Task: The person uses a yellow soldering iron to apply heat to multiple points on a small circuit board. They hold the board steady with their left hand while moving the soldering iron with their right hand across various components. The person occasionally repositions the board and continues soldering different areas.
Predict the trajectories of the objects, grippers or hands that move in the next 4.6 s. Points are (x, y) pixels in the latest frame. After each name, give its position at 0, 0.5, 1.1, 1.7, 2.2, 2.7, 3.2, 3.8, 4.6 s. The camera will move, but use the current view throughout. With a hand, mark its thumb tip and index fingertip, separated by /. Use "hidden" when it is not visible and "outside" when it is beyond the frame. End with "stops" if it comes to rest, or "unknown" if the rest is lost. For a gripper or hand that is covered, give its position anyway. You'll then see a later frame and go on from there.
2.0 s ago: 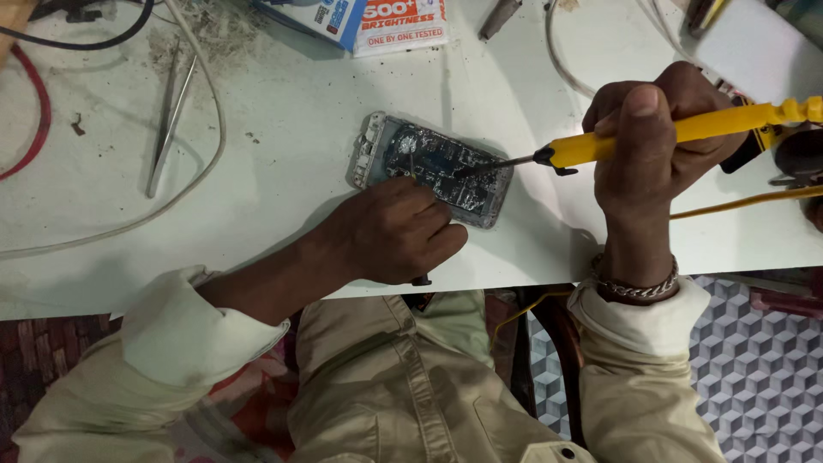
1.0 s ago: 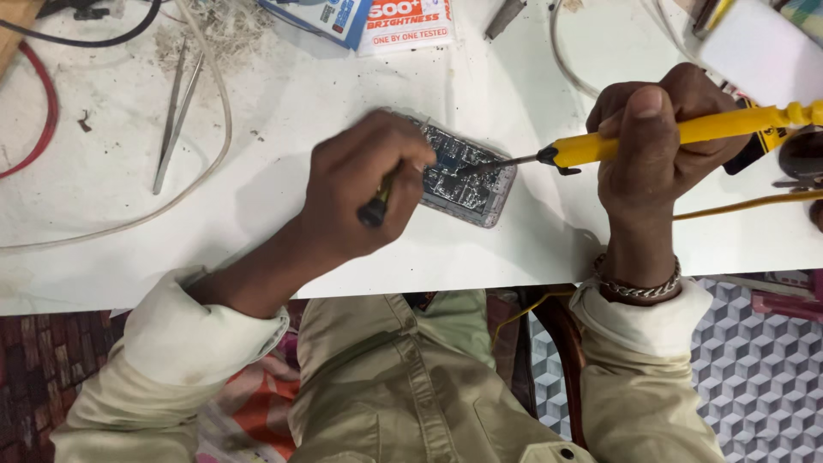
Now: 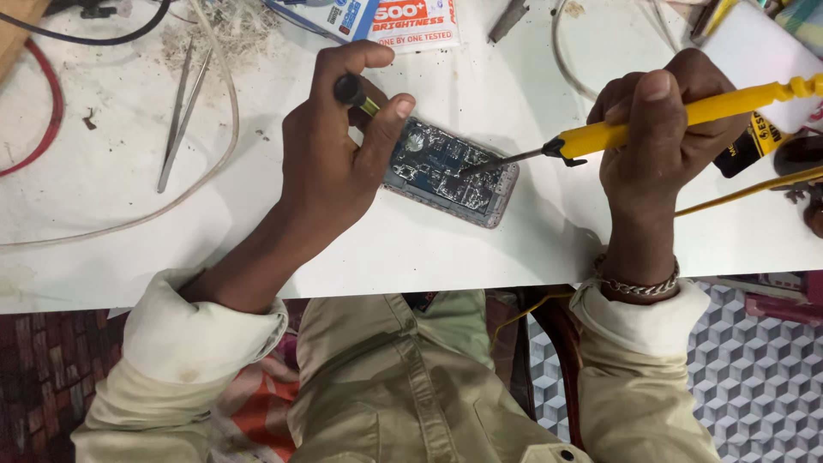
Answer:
yellow soldering iron: (643, 126) (641, 130) (639, 128) (631, 124) stops
small black and green screwdriver: (368, 105) (379, 129) (375, 117) (370, 103) (374, 112) (377, 118) (376, 119) (377, 118) (396, 132)
small blue circuit board: (446, 166) (446, 166) (446, 176) (441, 187) stops
gray phone frame: (437, 168) (437, 168) (437, 181) (433, 193) stops
left hand: (407, 99)/(376, 65) (415, 116)/(399, 111) (409, 110)/(391, 104) (404, 96)/(384, 94) (406, 103)/(389, 92) (410, 110)/(392, 98) (407, 106)/(390, 97) (411, 106)/(393, 97) (429, 127)/(419, 125)
right hand: (663, 78)/(644, 125) (664, 83)/(643, 117) (656, 81)/(638, 120) (645, 85)/(628, 120) (641, 85)/(624, 123) (638, 87)/(622, 122) (638, 88)/(621, 120) (638, 86)/(621, 121) (638, 81)/(619, 121)

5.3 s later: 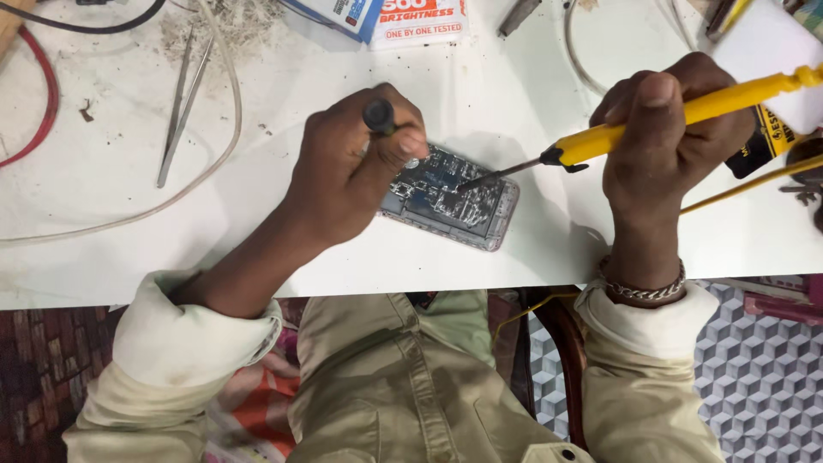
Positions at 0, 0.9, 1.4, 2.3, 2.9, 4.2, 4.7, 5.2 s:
yellow soldering iron: (643, 126) (659, 146) (672, 146) (685, 142) (657, 146) (655, 174) (683, 150) (666, 152)
small black and green screwdriver: (388, 130) (383, 128) (374, 123) (375, 123) (363, 91) (375, 101) (372, 104) (409, 147)
small blue circuit board: (446, 185) (444, 169) (439, 132) (430, 129) (428, 129) (447, 162) (455, 163) (445, 164)
gray phone frame: (438, 194) (438, 194) (452, 174) (455, 160) stops
left hand: (422, 139)/(414, 145) (417, 133)/(411, 136) (408, 125)/(406, 130) (410, 124)/(405, 125) (399, 95)/(388, 93) (410, 111)/(413, 104) (407, 109)/(411, 102) (438, 160)/(441, 156)
right hand: (663, 85)/(638, 119) (672, 105)/(662, 131) (678, 103)/(661, 127) (730, 100)/(703, 128) (663, 137)/(652, 130) (684, 178)/(668, 154) (763, 104)/(719, 126) (714, 119)/(675, 139)

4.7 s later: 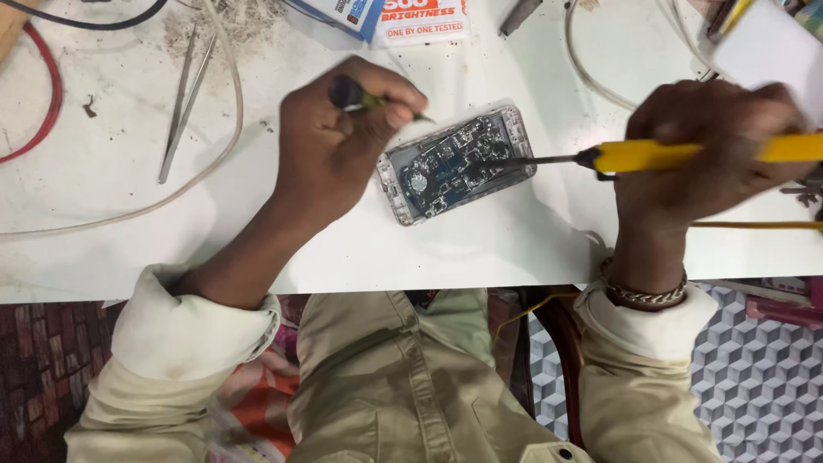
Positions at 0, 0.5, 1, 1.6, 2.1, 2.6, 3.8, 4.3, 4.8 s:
yellow soldering iron: (684, 153) (667, 154) (661, 151) (653, 141) (653, 129) (654, 120) (662, 104) (660, 109) (660, 113)
small black and green screwdriver: (375, 103) (411, 147) (411, 137) (405, 124) (406, 122) (409, 122) (413, 133) stops
left hand: (410, 108)/(414, 101) (441, 160)/(444, 156) (439, 157)/(441, 149) (442, 140)/(440, 131) (440, 135)/(437, 129) (444, 136)/(441, 130) (450, 148)/(445, 141) stops
right hand: (764, 108)/(719, 129) (716, 122)/(676, 141) (704, 138)/(671, 137) (687, 135)/(659, 128) (704, 104)/(658, 115) (709, 88)/(662, 115) (736, 66)/(675, 90) (730, 77)/(673, 98) (733, 87)/(678, 102)

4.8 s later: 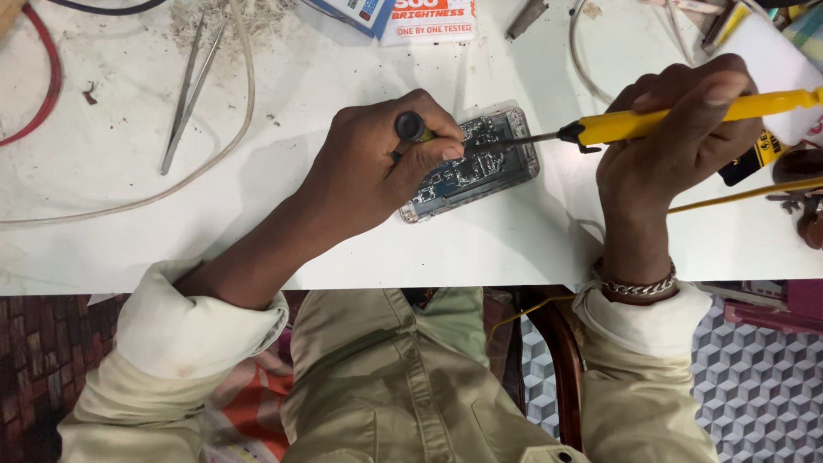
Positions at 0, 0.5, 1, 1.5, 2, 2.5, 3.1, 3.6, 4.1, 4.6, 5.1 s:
yellow soldering iron: (656, 120) (652, 120) (650, 118) (652, 127) (651, 128) (650, 127) (649, 127) (648, 132) (648, 138) (699, 64) (690, 52)
small black and green screwdriver: (424, 134) (421, 131) (388, 113) (383, 105) (390, 108) (392, 108) (394, 112) (394, 110) (392, 107) stops
left hand: (461, 151)/(451, 143) (456, 144)/(449, 139) (429, 123)/(422, 121) (425, 113)/(414, 105) (428, 112)/(418, 107) (430, 111)/(418, 114) (432, 115)/(415, 116) (430, 116)/(420, 112) (430, 114)/(420, 112) stops
right hand: (726, 96)/(672, 110) (718, 95)/(666, 111) (706, 78)/(663, 105) (701, 80)/(666, 116) (698, 84)/(664, 115) (699, 81)/(666, 116) (689, 78)/(658, 111) (613, 115)/(647, 91) (588, 135)/(641, 107) (715, 101)/(704, 52) (710, 71)/(781, 31)

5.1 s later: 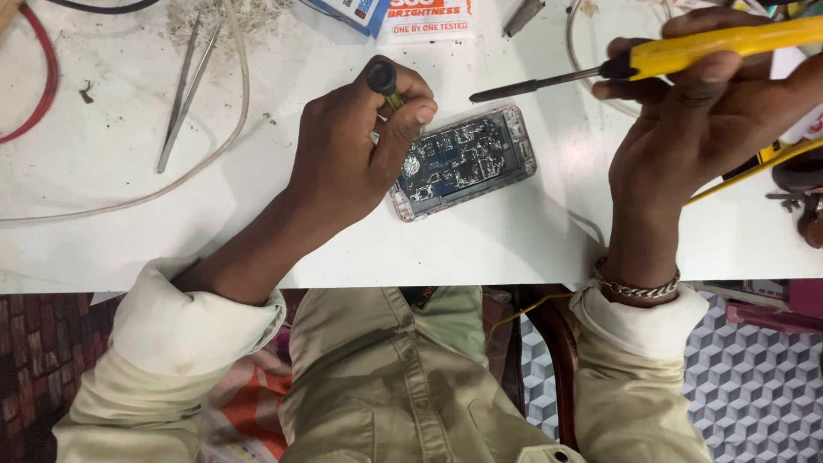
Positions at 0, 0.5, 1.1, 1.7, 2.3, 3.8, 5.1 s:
yellow soldering iron: (694, 48) (665, 63) (649, 70) (655, 71) (654, 69) (657, 65) (648, 65)
right hand: (715, 66)/(786, 26) (677, 83)/(777, 27) (655, 91)/(775, 15) (632, 92)/outside (630, 99)/(732, 16) (634, 90)/(731, 12) (628, 89)/(724, 11)

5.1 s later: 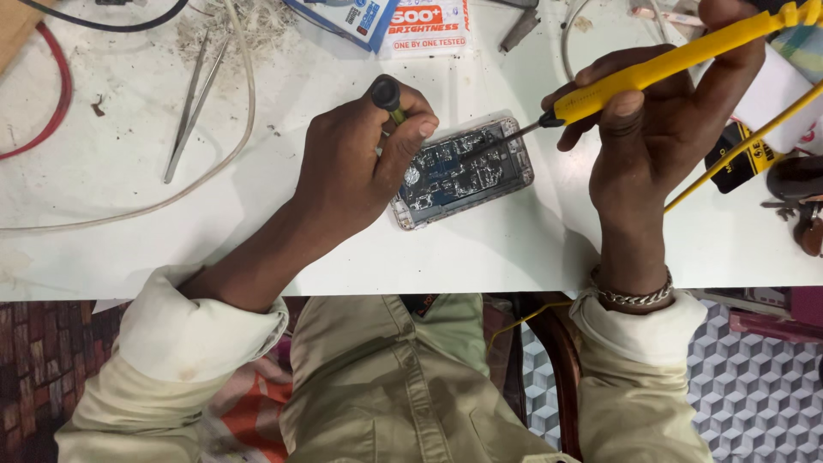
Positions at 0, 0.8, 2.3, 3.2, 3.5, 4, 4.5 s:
yellow soldering iron: (635, 78) (639, 80) (628, 100) (627, 87) stops
right hand: (617, 101)/(705, 27) (621, 106)/(713, 31) (612, 122)/(676, 51) (614, 117)/(667, 47) (613, 115)/(666, 44) (611, 112)/(666, 48) (611, 118)/(672, 51)

